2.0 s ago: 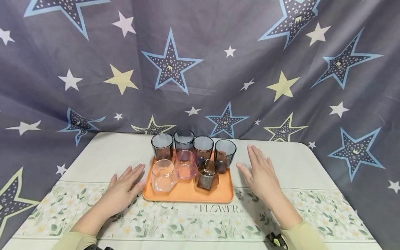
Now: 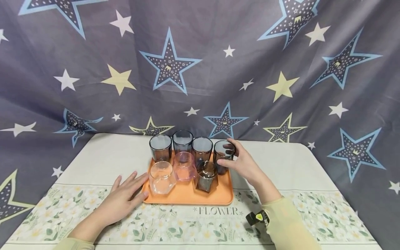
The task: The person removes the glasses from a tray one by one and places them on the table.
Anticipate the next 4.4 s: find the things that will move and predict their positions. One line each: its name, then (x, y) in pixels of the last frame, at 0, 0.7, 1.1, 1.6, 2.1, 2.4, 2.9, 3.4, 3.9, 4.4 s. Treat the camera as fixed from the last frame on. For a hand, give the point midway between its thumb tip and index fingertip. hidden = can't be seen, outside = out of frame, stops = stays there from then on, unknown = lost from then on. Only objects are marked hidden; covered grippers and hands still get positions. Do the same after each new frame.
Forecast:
tall blue-gray glass: (223, 157) (225, 157) (234, 151) (242, 145) (241, 149) stops
right hand: (218, 148) (221, 149) (229, 143) (238, 138) (237, 140) (237, 141) (238, 140) (242, 136) (236, 128) (220, 126)

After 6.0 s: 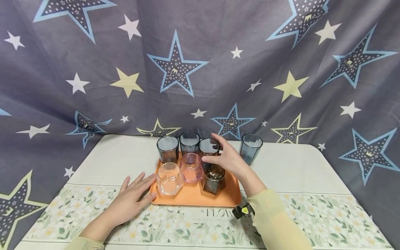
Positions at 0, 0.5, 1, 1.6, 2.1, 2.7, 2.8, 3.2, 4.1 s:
tall blue-gray glass: (209, 153) (209, 153) (209, 153) (209, 153) (209, 153) (211, 151) (213, 149) (218, 146) (243, 153)
right hand: (203, 145) (203, 146) (203, 146) (203, 146) (203, 146) (206, 144) (207, 143) (212, 138) (239, 144)

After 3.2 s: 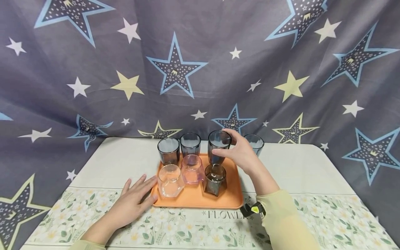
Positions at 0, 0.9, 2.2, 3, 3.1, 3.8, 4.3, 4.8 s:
tall blue-gray glass: (219, 147) (244, 153) (276, 152) (274, 153) stops
right hand: (212, 139) (239, 145) (273, 142) (271, 144) (271, 144) (270, 142) (271, 142) (272, 135)

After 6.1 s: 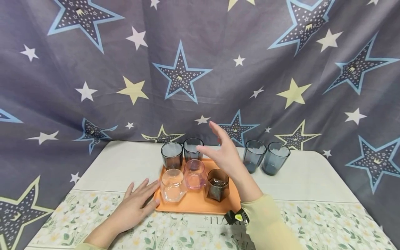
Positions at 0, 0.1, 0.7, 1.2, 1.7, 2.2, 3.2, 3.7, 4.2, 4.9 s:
tall blue-gray glass: (194, 151) (194, 151) (194, 151) (194, 151) (194, 151) (194, 151) (197, 148) (201, 143) (204, 139) (206, 136)
right hand: (200, 133) (197, 134) (191, 139) (189, 142) (188, 143) (190, 143) (193, 139) (196, 133) (200, 128) (203, 124)

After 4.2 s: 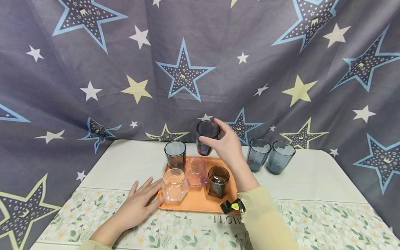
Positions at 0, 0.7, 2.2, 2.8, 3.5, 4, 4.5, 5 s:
tall blue-gray glass: (207, 138) (209, 135) (262, 153) (283, 164) (301, 166) (305, 165) (303, 162) (301, 161)
right hand: (204, 127) (206, 123) (260, 140) (282, 149) (300, 151) (306, 150) (305, 149) (302, 148)

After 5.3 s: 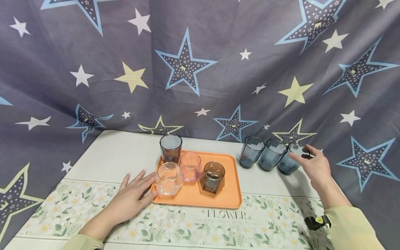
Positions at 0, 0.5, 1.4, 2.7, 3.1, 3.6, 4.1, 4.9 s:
right hand: (293, 147) (291, 147) (286, 134) (201, 134) (184, 136) (171, 138) (169, 140) (168, 142)

